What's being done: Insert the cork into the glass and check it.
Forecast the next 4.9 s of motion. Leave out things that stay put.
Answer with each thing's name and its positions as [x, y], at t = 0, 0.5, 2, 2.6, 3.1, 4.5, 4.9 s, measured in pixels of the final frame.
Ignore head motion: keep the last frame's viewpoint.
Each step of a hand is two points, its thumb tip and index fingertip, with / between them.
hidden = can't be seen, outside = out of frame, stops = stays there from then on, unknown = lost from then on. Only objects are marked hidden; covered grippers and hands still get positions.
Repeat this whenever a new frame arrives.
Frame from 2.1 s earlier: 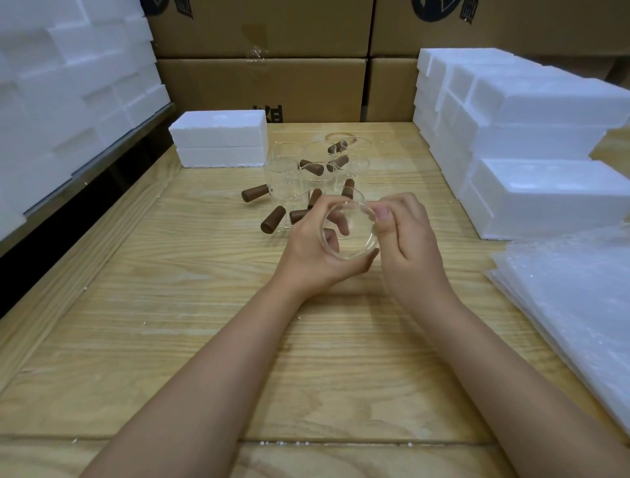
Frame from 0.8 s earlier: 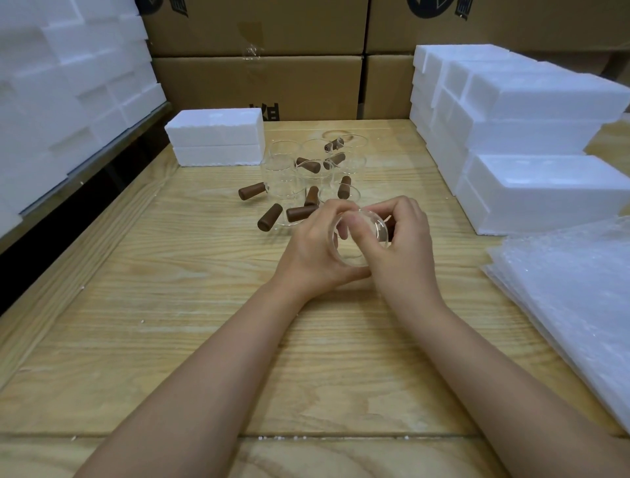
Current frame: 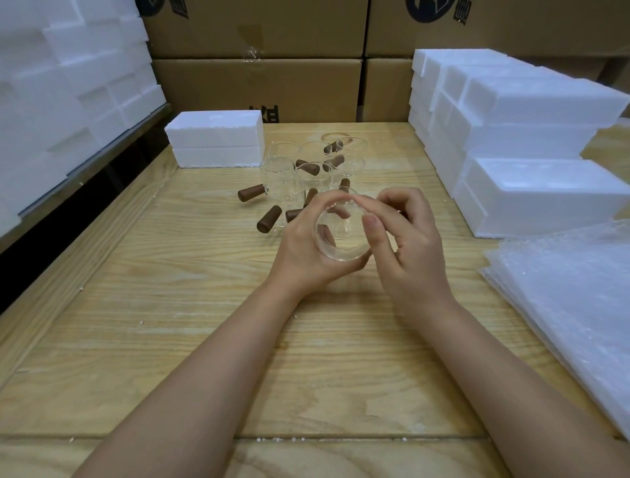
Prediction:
glass cup with wooden handle: [344, 229] [350, 223] [356, 194] [367, 191] [359, 196] [376, 199] [376, 196]
left hand: [373, 242]/[354, 193] [382, 251]/[328, 162] [343, 207]/[349, 188] [355, 207]/[346, 180] [359, 210]/[343, 179] [375, 227]/[341, 160] [373, 227]/[320, 166]
right hand: [368, 210]/[356, 190] [407, 189]/[400, 204] [373, 201]/[356, 211] [368, 204]/[381, 197] [375, 201]/[375, 199] [368, 205]/[393, 193] [396, 198]/[370, 196]

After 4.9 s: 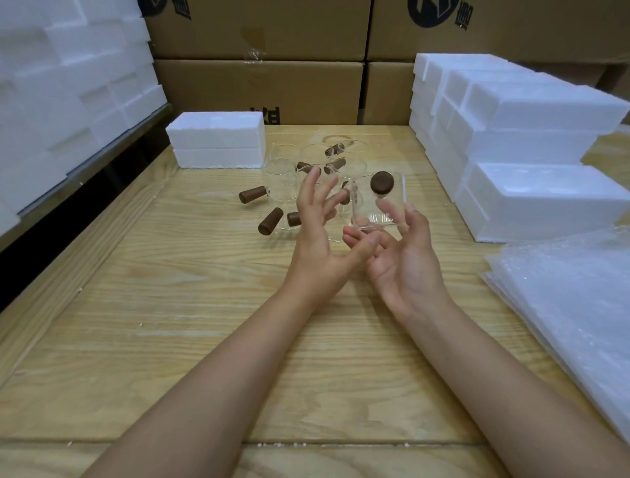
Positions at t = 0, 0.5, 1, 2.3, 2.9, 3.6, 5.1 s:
glass cup with wooden handle: [379, 200] [365, 206] [365, 208] [366, 219] [366, 230] [360, 234] [349, 229]
left hand: [376, 231]/[323, 169] [378, 230]/[334, 170] [367, 228]/[324, 170] [380, 246]/[344, 191] [362, 217]/[366, 213] [360, 217]/[376, 224] [375, 245]/[351, 199]
right hand: [399, 202]/[372, 199] [389, 206]/[368, 200] [372, 217]/[371, 201] [408, 206]/[415, 230] [371, 209]/[401, 216] [373, 216]/[382, 218] [384, 202]/[384, 196]

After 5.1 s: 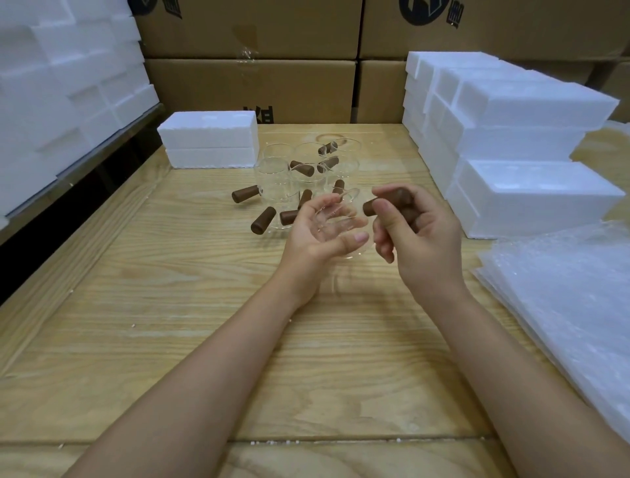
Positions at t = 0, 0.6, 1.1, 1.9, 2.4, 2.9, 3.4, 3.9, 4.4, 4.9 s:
glass cup with wooden handle: [341, 227] [335, 229] [323, 217] [343, 220] [352, 223] [359, 227] [351, 226] [356, 224] [356, 224] [347, 227]
left hand: [367, 243]/[343, 198] [350, 240]/[349, 209] [338, 211]/[350, 210] [360, 225]/[353, 217] [369, 241]/[341, 200] [374, 257]/[357, 199] [368, 254]/[348, 199] [370, 254]/[351, 195] [369, 255]/[346, 202] [370, 254]/[341, 199]
right hand: [374, 200]/[374, 193] [388, 189]/[370, 208] [349, 222]/[337, 198] [363, 199]/[372, 197] [403, 216]/[390, 216] [399, 215]/[384, 234] [409, 200]/[384, 223] [408, 210]/[385, 232] [418, 199]/[393, 227] [402, 198]/[387, 225]

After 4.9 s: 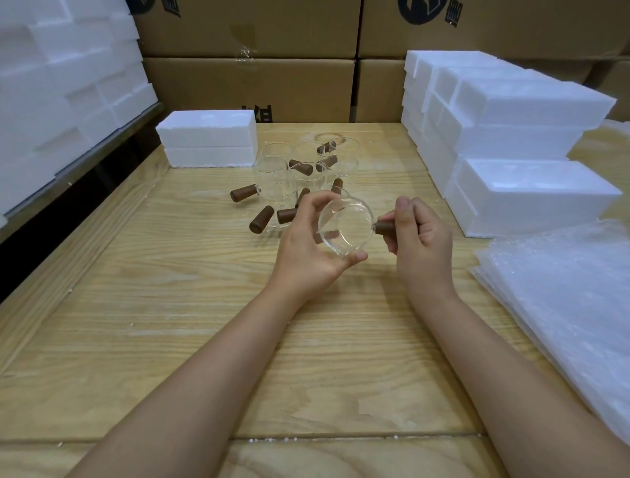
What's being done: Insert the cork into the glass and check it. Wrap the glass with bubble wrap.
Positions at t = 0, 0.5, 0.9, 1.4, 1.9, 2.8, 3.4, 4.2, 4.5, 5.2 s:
glass cup with wooden handle: [345, 226] [352, 237] [347, 244] [347, 245] [344, 250] [344, 250] [344, 250] [348, 248] [372, 249] [349, 226]
bubble wrap bag: [571, 294] [571, 294] [571, 294] [571, 294] [522, 276] [340, 227] [344, 225] [297, 167] [310, 184] [328, 183]
left hand: [368, 253]/[339, 197] [374, 262]/[342, 214] [369, 266]/[339, 230] [369, 266]/[335, 232] [384, 255]/[340, 202] [328, 223]/[296, 177] [332, 217]/[337, 201] [240, 156]/[265, 107] [253, 170]/[289, 130] [360, 178]/[345, 146]
right hand: [400, 196]/[385, 224] [393, 206]/[386, 234] [385, 210]/[383, 239] [530, 212]/[572, 211] [541, 227]/[547, 237] [370, 218]/[352, 193] [397, 198]/[382, 180] [374, 239]/[370, 241] [410, 242]/[398, 236] [400, 214]/[374, 210]

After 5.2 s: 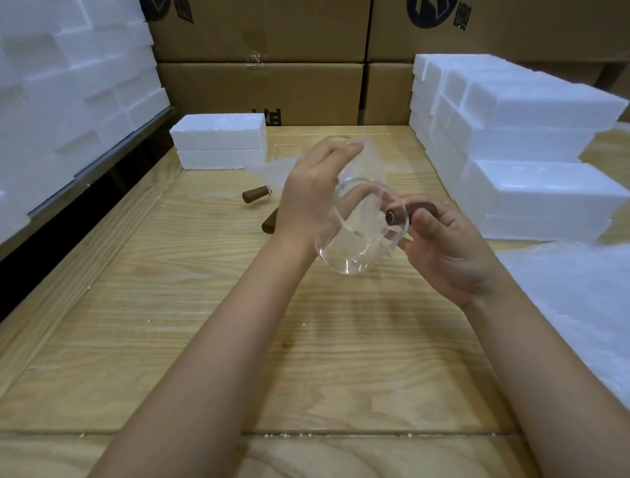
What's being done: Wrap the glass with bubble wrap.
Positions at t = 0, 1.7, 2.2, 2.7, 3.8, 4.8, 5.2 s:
glass cup with wooden handle: [362, 226] [410, 191] [389, 196] [365, 192] [344, 199] [362, 244] [361, 250]
bubble wrap bag: [345, 182] [403, 191] [416, 216] [395, 208] [371, 177] [389, 203] [361, 229]
left hand: [373, 179]/[357, 147] [314, 151]/[279, 134] [376, 216]/[376, 183] [388, 174]/[366, 172] [344, 176]/[352, 169] [350, 243]/[359, 228] [363, 249]/[371, 245]
right hand: [415, 213]/[388, 210] [446, 183]/[437, 182] unknown

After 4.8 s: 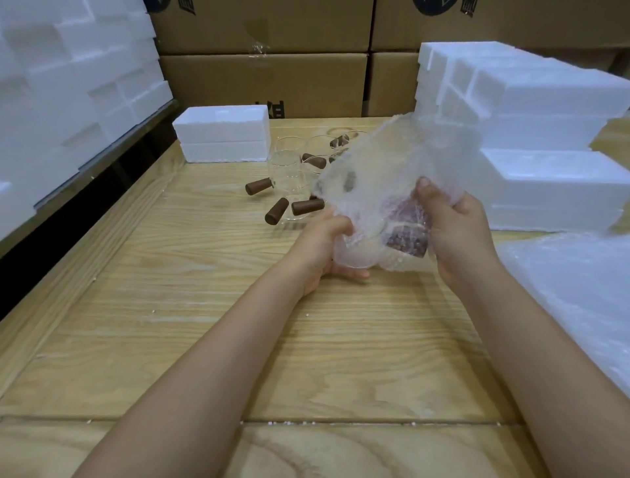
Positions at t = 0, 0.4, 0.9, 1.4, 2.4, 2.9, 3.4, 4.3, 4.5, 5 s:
glass cup with wooden handle: [366, 235] [365, 241] [370, 242] [372, 246] [368, 241] [352, 227] [370, 217] [412, 209] stops
bubble wrap bag: [394, 192] [366, 218] [371, 240] [372, 246] [368, 241] [358, 227] [375, 216] [418, 209] stops
left hand: [354, 234]/[363, 218] [367, 240]/[375, 235] [382, 224]/[385, 222] [363, 242]/[381, 220] [364, 232]/[385, 212] [344, 214]/[350, 199] [353, 198]/[357, 226] [367, 236]/[375, 218] [369, 235]/[379, 222] unknown
right hand: [413, 178]/[401, 193] [361, 220]/[381, 214] [372, 230]/[367, 207] [377, 232]/[358, 212] [377, 239]/[372, 208] [374, 233]/[378, 220] [405, 195]/[404, 202] [454, 200]/[451, 199] [456, 194]/[452, 198] unknown

